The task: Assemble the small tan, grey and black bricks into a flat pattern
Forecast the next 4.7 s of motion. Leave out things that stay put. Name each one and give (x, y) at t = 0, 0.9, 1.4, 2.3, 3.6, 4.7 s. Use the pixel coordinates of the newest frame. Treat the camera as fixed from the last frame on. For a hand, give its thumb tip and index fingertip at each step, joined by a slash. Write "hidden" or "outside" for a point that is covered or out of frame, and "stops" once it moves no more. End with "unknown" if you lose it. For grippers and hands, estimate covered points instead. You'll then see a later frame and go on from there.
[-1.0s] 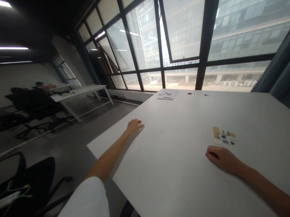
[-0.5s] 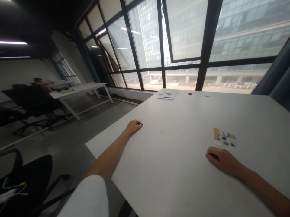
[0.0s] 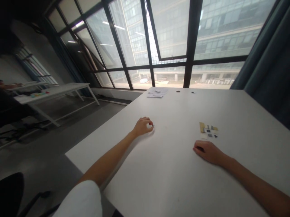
small black brick: (154, 126) (193, 140) stops
left hand: (152, 127)/(152, 126) (191, 141)/(191, 139) (193, 143)/(192, 140) (192, 142)/(193, 141) (192, 141)/(193, 140) (194, 141)/(194, 139)
right hand: (195, 148)/(198, 152) (196, 142)/(195, 141) stops

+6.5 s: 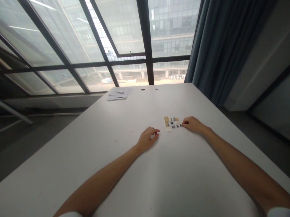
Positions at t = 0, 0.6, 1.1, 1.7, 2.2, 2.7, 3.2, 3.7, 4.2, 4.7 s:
left hand: (157, 134)/(160, 133) (158, 133)/(160, 133) (158, 133)/(160, 133) (157, 134)/(160, 133) (157, 134)/(160, 133) (153, 133)/(156, 128) stops
right hand: (182, 125)/(183, 126) (182, 125)/(181, 127) (182, 126)/(180, 127) (182, 125)/(181, 127) (182, 125)/(181, 127) (190, 118)/(187, 118) stops

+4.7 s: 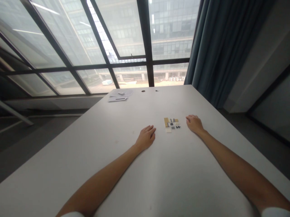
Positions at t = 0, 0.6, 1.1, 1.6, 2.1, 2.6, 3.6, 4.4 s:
bunch of tan, grey and black bricks: (172, 124) (172, 124) (172, 124) (172, 124) (172, 124) (172, 124) (165, 126) (157, 124)
left hand: (154, 134)/(156, 129) (154, 134)/(156, 129) (154, 134)/(156, 129) (154, 134)/(156, 129) (154, 134)/(156, 129) (171, 134)/(171, 125) (168, 128)/(171, 126) (170, 130)/(172, 123)

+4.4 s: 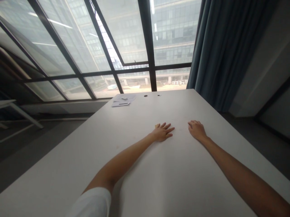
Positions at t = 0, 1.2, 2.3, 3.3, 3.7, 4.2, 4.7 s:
bunch of tan, grey and black bricks: (159, 128) (141, 137) (144, 143) (147, 138) (146, 137) (145, 138) (136, 138)
left hand: (173, 135)/(174, 128) (156, 135)/(157, 129) (149, 145)/(145, 130) (153, 140)/(150, 130) (150, 137)/(149, 132) stops

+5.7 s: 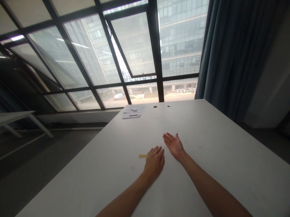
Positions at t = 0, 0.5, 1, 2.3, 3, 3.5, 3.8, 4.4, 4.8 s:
bunch of tan, grey and black bricks: (148, 156) (148, 156) (148, 155) (148, 155) (151, 155) (153, 150) stops
left hand: (162, 156)/(165, 150) (163, 158)/(167, 153) (163, 159)/(168, 154) (162, 160)/(166, 154) (156, 156)/(153, 147) (155, 151)/(153, 145) (144, 145)/(147, 141) (148, 153)/(146, 144) (157, 159)/(156, 146)

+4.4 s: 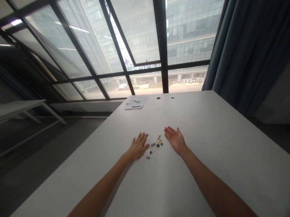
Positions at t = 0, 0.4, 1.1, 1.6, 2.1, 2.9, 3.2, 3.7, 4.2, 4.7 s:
bunch of tan, grey and black bricks: (153, 144) (154, 143) (144, 144) (142, 144) (143, 144) (131, 140) stops
left hand: (149, 144)/(148, 135) (158, 150)/(158, 138) (143, 146)/(143, 138) (164, 145)/(163, 134) (143, 138)/(143, 134) (138, 140)/(137, 133) (147, 148)/(147, 139) (131, 149)/(127, 140) (134, 136)/(130, 128) (166, 141)/(166, 132)

